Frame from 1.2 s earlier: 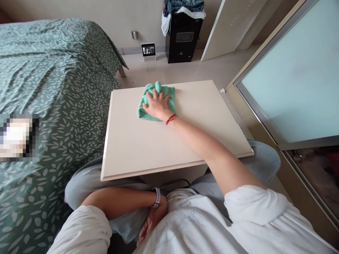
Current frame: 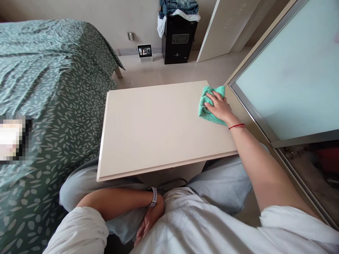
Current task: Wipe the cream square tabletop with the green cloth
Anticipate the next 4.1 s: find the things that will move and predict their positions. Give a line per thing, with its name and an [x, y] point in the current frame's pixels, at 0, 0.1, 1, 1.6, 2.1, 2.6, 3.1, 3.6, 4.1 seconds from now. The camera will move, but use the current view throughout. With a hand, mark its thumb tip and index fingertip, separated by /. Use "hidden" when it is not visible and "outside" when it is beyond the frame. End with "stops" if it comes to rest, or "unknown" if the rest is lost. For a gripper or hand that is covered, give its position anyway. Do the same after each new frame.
green cloth: [212, 105] [217, 109] [111, 146] [185, 118] [216, 125] [133, 146] [128, 159] [221, 143] [212, 102]
left hand: [145, 232]/outside [148, 233]/outside [147, 233]/outside [148, 233]/[137, 252] [146, 231]/outside [147, 225]/outside [137, 186]/[126, 184] [147, 233]/outside [145, 227]/outside
right hand: [204, 104]/[204, 94] [210, 106]/[211, 97] [102, 154]/[90, 148] [176, 122]/[168, 111] [203, 120]/[206, 111] [117, 152]/[116, 134] [123, 175]/[108, 164] [206, 148]/[202, 134] [204, 100]/[206, 92]

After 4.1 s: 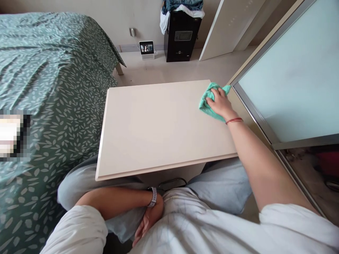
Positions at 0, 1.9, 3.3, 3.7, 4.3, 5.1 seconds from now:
green cloth: [214, 102] [143, 96] [115, 130] [164, 106] [204, 113] [120, 142]
left hand: [143, 227]/outside [136, 211]/[121, 221] unknown
right hand: [206, 99]/[209, 91] [131, 99]/[129, 90] [103, 142]/[94, 131] [153, 112]/[149, 100] [192, 110]/[196, 102] [110, 151]/[100, 140]

